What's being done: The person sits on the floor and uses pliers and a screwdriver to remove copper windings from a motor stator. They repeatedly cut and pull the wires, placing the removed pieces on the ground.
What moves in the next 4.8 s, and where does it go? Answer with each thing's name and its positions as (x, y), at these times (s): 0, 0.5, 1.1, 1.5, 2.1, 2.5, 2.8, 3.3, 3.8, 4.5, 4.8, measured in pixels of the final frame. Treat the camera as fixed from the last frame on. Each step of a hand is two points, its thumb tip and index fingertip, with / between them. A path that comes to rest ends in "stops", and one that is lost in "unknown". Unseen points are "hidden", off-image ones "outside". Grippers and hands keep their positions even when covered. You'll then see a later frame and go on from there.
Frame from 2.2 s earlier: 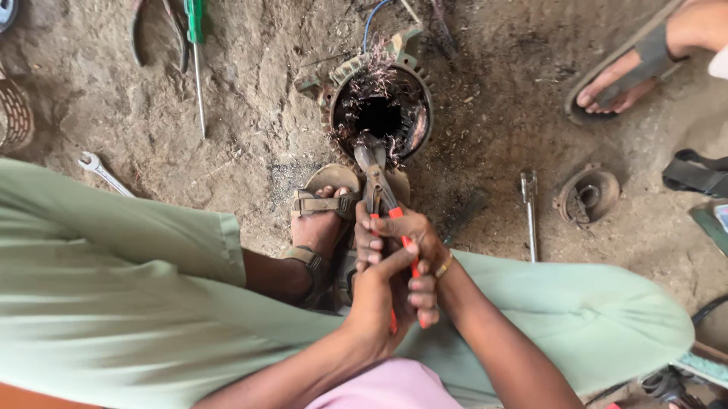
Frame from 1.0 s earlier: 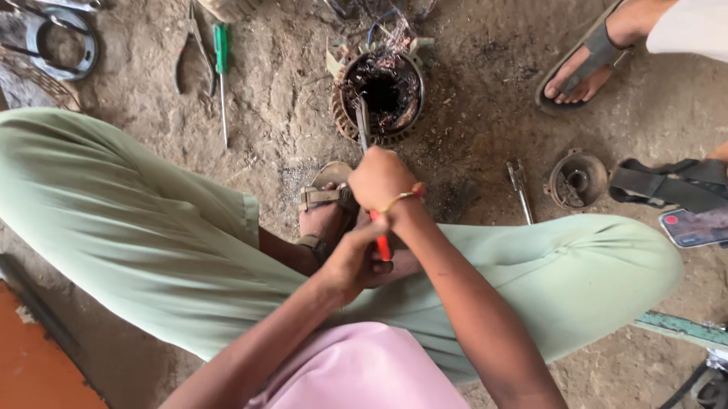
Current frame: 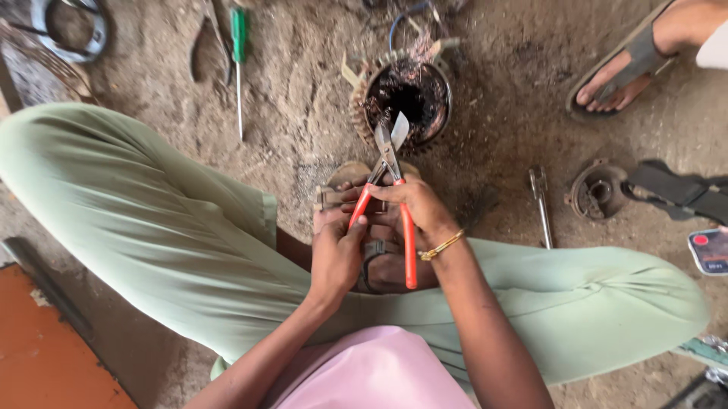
red-handled metal snips: (388, 182) (388, 164) (389, 160) (392, 171) (411, 206) (373, 203) (373, 196) (384, 191) (372, 191) (373, 180) (375, 181)
left hand: (363, 219)/(365, 240) (371, 195)/(376, 212) (370, 192)/(371, 205) (367, 201)/(366, 208) (426, 234)/(452, 233) (363, 242)/(391, 241) (380, 244)/(368, 259) (417, 239)/(362, 204) (384, 247)/(356, 224) (386, 224)/(365, 215) (383, 225)/(367, 227)
right hand: (378, 185)/(371, 177) (372, 155)/(369, 171) (367, 156)/(362, 164) (382, 160)/(363, 156) (390, 208)/(411, 205) (357, 200)/(389, 207) (386, 196)/(378, 202) (382, 199)/(352, 199) (354, 199)/(348, 195) (357, 175)/(344, 175) (358, 171)/(354, 175)

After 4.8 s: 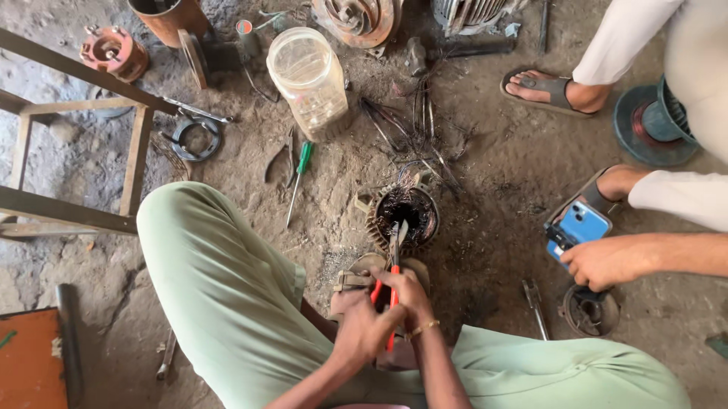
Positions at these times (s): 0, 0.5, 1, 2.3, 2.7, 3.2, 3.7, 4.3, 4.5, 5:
red-handled metal snips: (391, 273) (409, 291) (503, 288) (470, 278) (462, 282) (459, 283) (472, 287) (465, 282) (459, 263) (462, 262)
left hand: (396, 307)/(381, 311) (417, 329)/(391, 310) (368, 251)/(368, 248) (398, 265)/(387, 245) (418, 289)/(386, 250) (436, 283)/(387, 237) (425, 283)/(398, 233) (427, 236)/(412, 237) (329, 166)/(326, 157) (310, 208)/(307, 212)
right hand: (377, 265)/(373, 269) (391, 286)/(394, 282) (482, 286)/(489, 283) (456, 277)/(452, 283) (453, 278)/(451, 284) (452, 280)/(449, 284) (463, 283)/(459, 289) (450, 276)/(480, 285) (452, 258)/(477, 262) (434, 202)/(427, 219)

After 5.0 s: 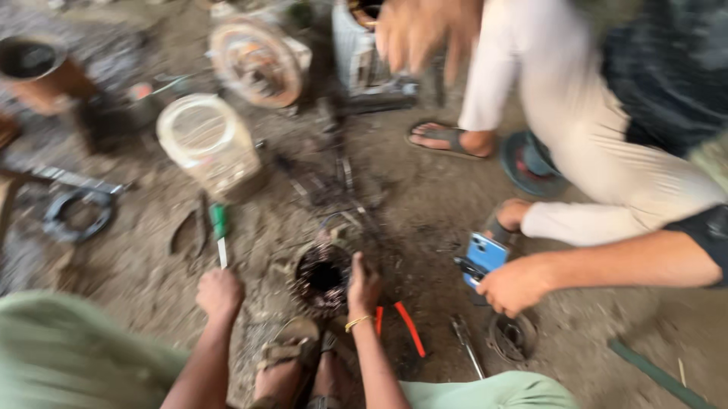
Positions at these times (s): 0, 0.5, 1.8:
green-handled screwdriver: (222, 245) (254, 231) (354, 277)
small motor stator with cut copper windings: (324, 276) (325, 269) (337, 290)
left hand: (228, 274)/(224, 278) (260, 229)/(267, 233) (311, 273)/(315, 269)
right hand: (357, 252)/(353, 269) (351, 241)/(355, 239) (373, 266)/(374, 252)

